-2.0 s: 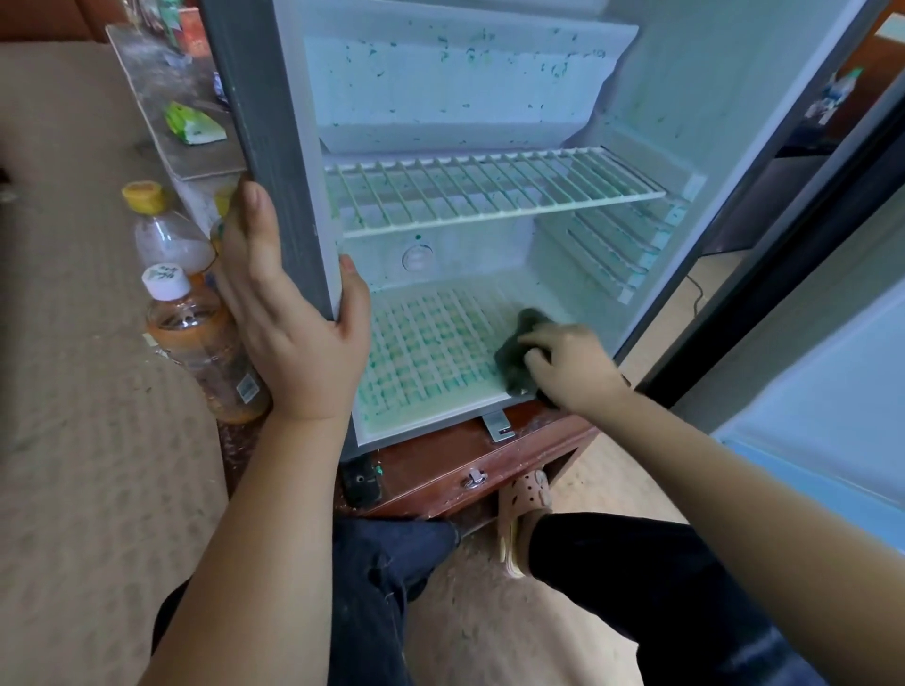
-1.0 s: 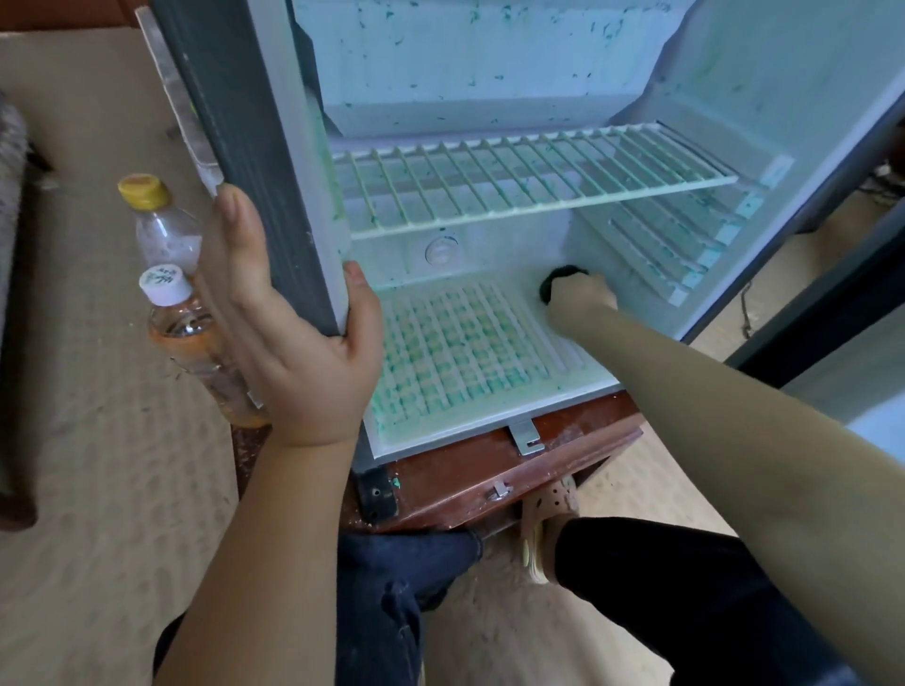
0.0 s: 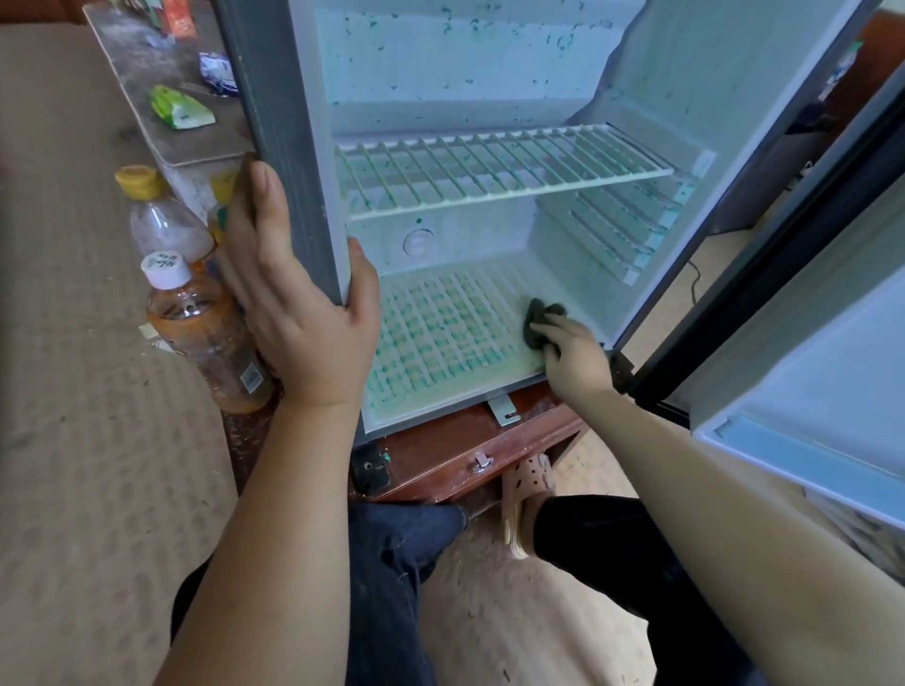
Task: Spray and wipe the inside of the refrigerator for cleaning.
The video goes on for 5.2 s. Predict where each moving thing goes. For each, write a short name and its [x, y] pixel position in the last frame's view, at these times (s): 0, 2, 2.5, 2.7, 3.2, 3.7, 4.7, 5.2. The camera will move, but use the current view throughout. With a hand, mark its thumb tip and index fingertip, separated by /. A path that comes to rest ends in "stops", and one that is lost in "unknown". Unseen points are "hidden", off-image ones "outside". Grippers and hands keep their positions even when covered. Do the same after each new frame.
dark green cleaning cloth: [540, 322] [574, 470] [592, 363] [536, 383] [509, 470] [548, 468] [511, 292] [476, 271]
left hand: [341, 236]/[269, 184] [349, 240]/[245, 184] [332, 239]/[240, 198] unknown
right hand: [551, 348]/[537, 326] [585, 414]/[595, 416] [585, 373]/[577, 353] [541, 391]/[528, 373] [538, 472]/[515, 470] [566, 448]/[537, 446] [532, 302]/[536, 269] [498, 270]/[479, 251]

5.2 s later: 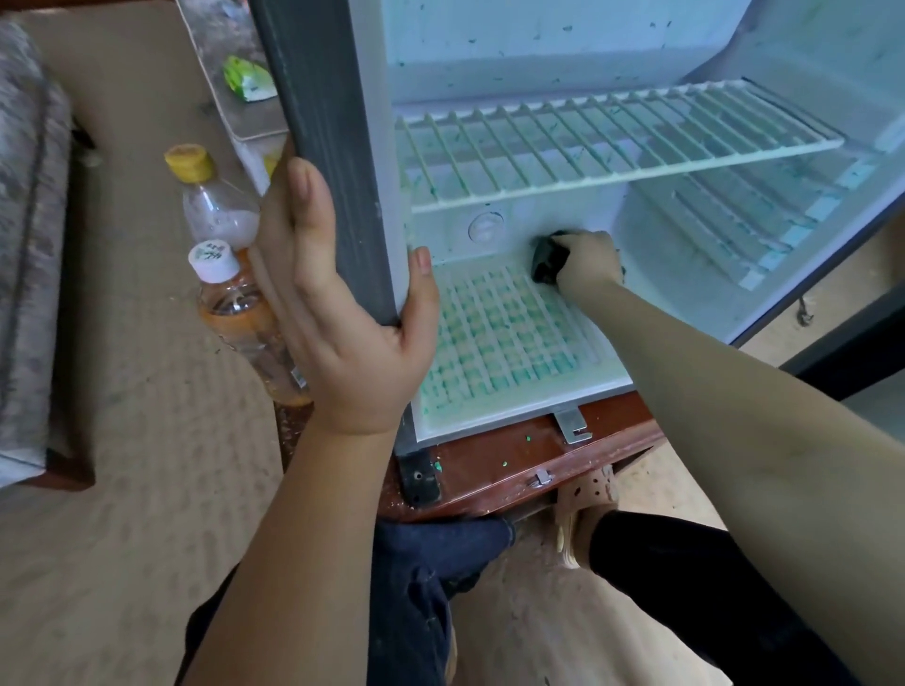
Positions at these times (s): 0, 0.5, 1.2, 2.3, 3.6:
dark green cleaning cloth: [549, 259] [541, 316] [537, 268] [509, 306] [639, 393]
left hand: [407, 241]/[315, 183] [401, 236]/[304, 178] [408, 241]/[321, 183] [400, 239]/[293, 187] [407, 243]/[293, 183]
right hand: [575, 259]/[553, 236] [565, 317]/[529, 299] [557, 256]/[560, 232] [528, 321]/[509, 311] [647, 382]/[648, 357]

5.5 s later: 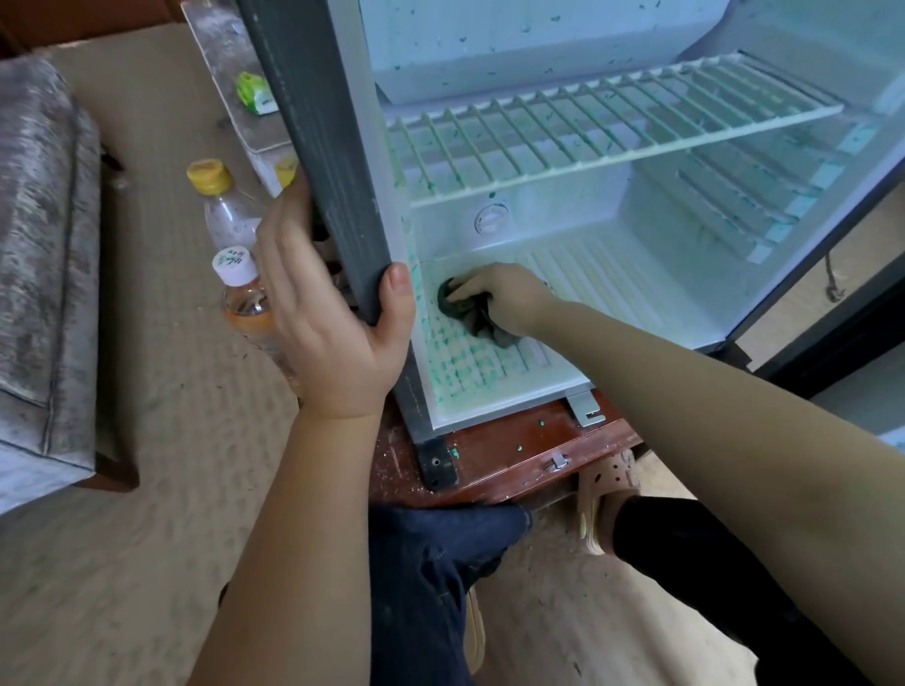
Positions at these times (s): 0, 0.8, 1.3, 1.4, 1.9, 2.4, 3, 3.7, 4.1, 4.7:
dark green cleaning cloth: [472, 311] [555, 368] [586, 385] [583, 376] [485, 282] [472, 330] [454, 398] [550, 509] [515, 347] [559, 380]
left hand: [389, 248]/[310, 169] [387, 237]/[310, 182] [388, 239]/[308, 183] [387, 238]/[307, 180] [393, 246]/[312, 181] [385, 252]/[300, 186] [384, 240]/[324, 199] [373, 282]/[313, 221] [377, 294]/[330, 242] unknown
right hand: [490, 300]/[455, 296] [572, 394]/[546, 370] [640, 344]/[608, 303] [596, 329]/[603, 284] [501, 284]/[497, 242] [424, 272]/[415, 269] [465, 390]/[447, 385] [564, 466]/[529, 467] [515, 389]/[517, 339] [679, 167]/[659, 117]

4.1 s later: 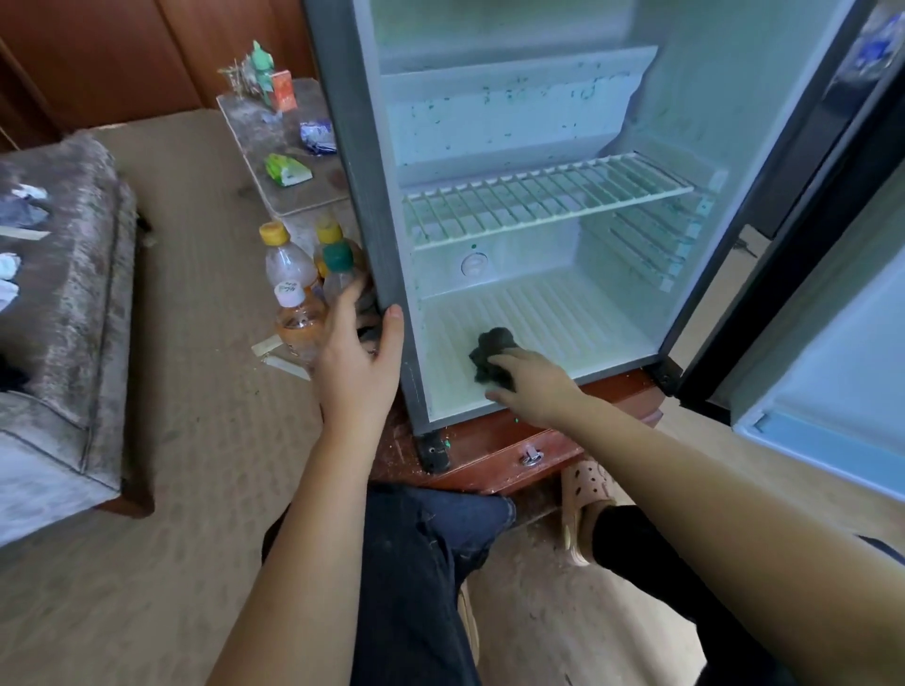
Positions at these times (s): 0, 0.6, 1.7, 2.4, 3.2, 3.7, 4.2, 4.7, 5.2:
dark green cleaning cloth: [492, 356] [522, 377] stops
translucent spray bottle with black trigger: hidden outside outside [795, 338] [647, 367] [660, 429] [601, 468] [646, 339] outside
left hand: [393, 305]/[363, 274] [352, 53]/outside outside [755, 286]/[677, 224] [378, 113]/outside [388, 122]/outside [384, 122]/outside [388, 110]/outside outside
right hand: [492, 388]/[494, 352] [564, 227]/[554, 200] outside [766, 252]/[751, 232] [609, 324]/[598, 232] [634, 385]/[643, 353] [561, 416]/[566, 376] [609, 288]/[604, 220] unknown

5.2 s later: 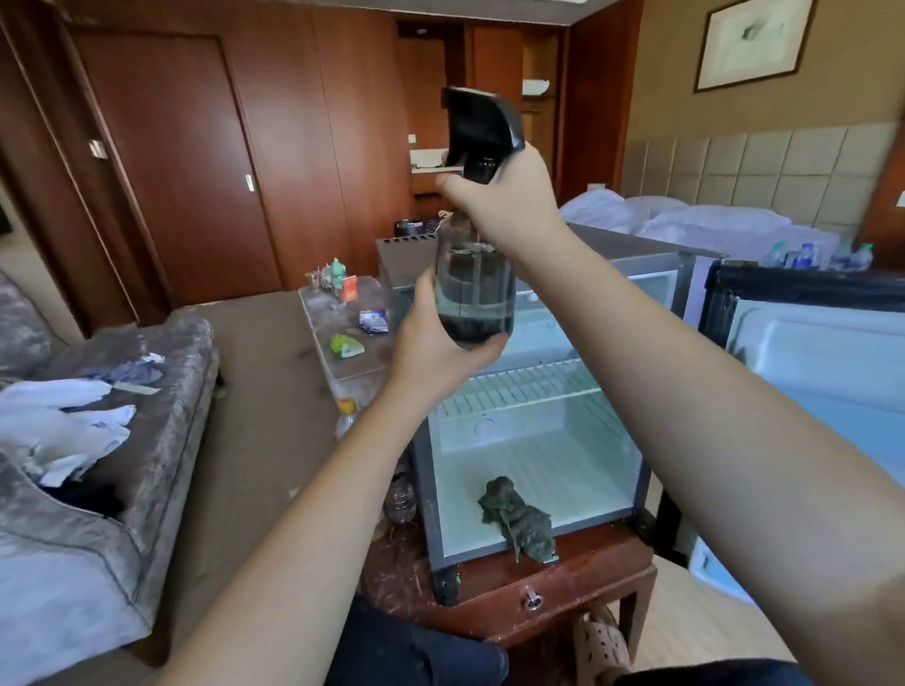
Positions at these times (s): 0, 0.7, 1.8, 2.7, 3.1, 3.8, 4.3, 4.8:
dark green cleaning cloth: [518, 519] [518, 519] [479, 457] [457, 538] [450, 529] [533, 533] [454, 538] [469, 569]
translucent spray bottle with black trigger: [475, 240] [422, 191] hidden hidden hidden hidden hidden hidden
left hand: [507, 330]/[450, 267] [431, 323]/[378, 270] [423, 481]/[417, 473] [421, 480]/[418, 481] [418, 480]/[417, 485] [418, 481]/[415, 485] [419, 483]/[417, 488] [428, 512]/[427, 521]
right hand: [436, 178]/[456, 152] [395, 221]/[453, 172] [497, 466]/[492, 447] [473, 539]/[456, 527] [444, 545]/[454, 528] [540, 536]/[533, 505] [451, 561]/[457, 544] [478, 575]/[467, 554]

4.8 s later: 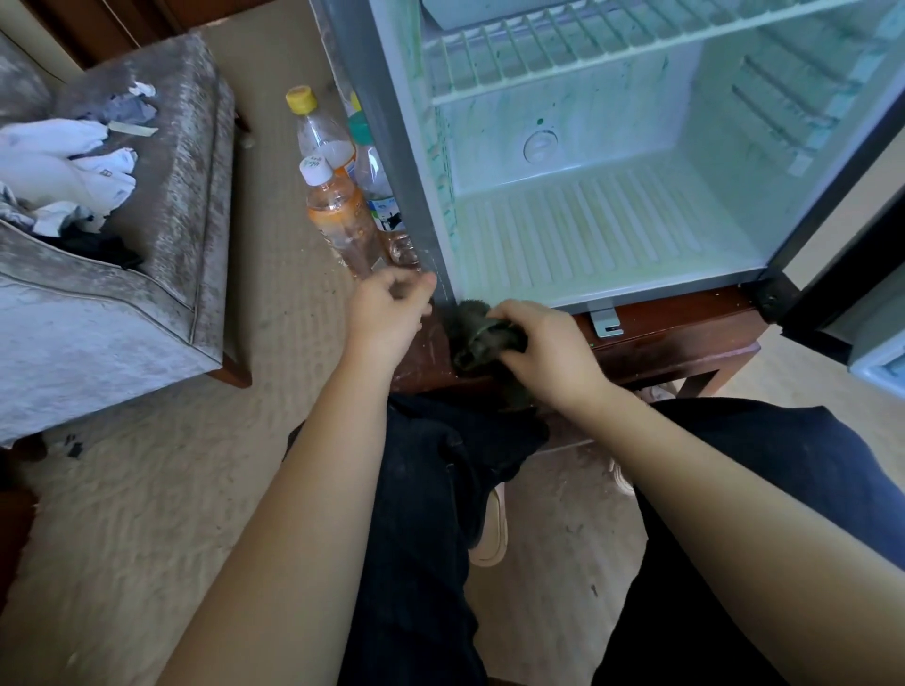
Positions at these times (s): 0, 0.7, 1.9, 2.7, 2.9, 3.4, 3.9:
dark green cleaning cloth: [488, 344] [484, 366] [576, 258] [466, 200] [463, 192] [476, 269] [504, 250]
left hand: [429, 268]/[427, 281] [468, 335]/[472, 315] [408, 272]/[407, 267] [403, 227]/[409, 220] [403, 227]/[411, 220] stops
right hand: [502, 350]/[488, 324] [517, 368]/[524, 327] [576, 232]/[580, 232] [468, 193]/[460, 175] [466, 191]/[457, 164] [480, 273]/[469, 250] [510, 224]/[493, 209]

